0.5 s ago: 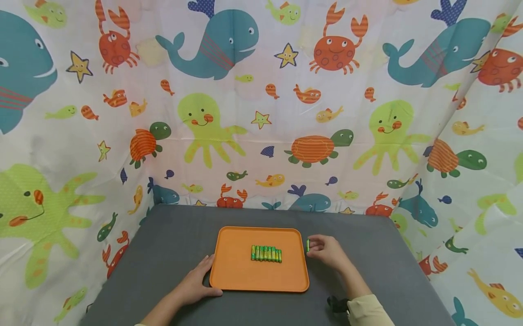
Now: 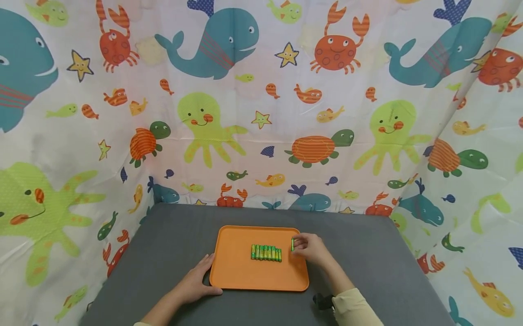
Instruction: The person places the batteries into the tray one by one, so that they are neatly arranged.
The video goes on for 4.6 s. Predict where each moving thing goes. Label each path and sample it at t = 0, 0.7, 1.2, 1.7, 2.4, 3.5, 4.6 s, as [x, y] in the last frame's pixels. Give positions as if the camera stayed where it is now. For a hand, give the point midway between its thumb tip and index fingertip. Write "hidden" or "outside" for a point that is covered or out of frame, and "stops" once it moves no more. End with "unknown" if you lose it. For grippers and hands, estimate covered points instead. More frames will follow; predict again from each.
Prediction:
small green and yellow battery: [293, 245] [283, 254] stops
small green and yellow battery: [310, 249] [310, 249] [310, 249] [310, 250] [310, 250] [300, 241] [285, 255]
right hand: [294, 244] [284, 252] [282, 255] [296, 239] [310, 250] [300, 241] [285, 253]

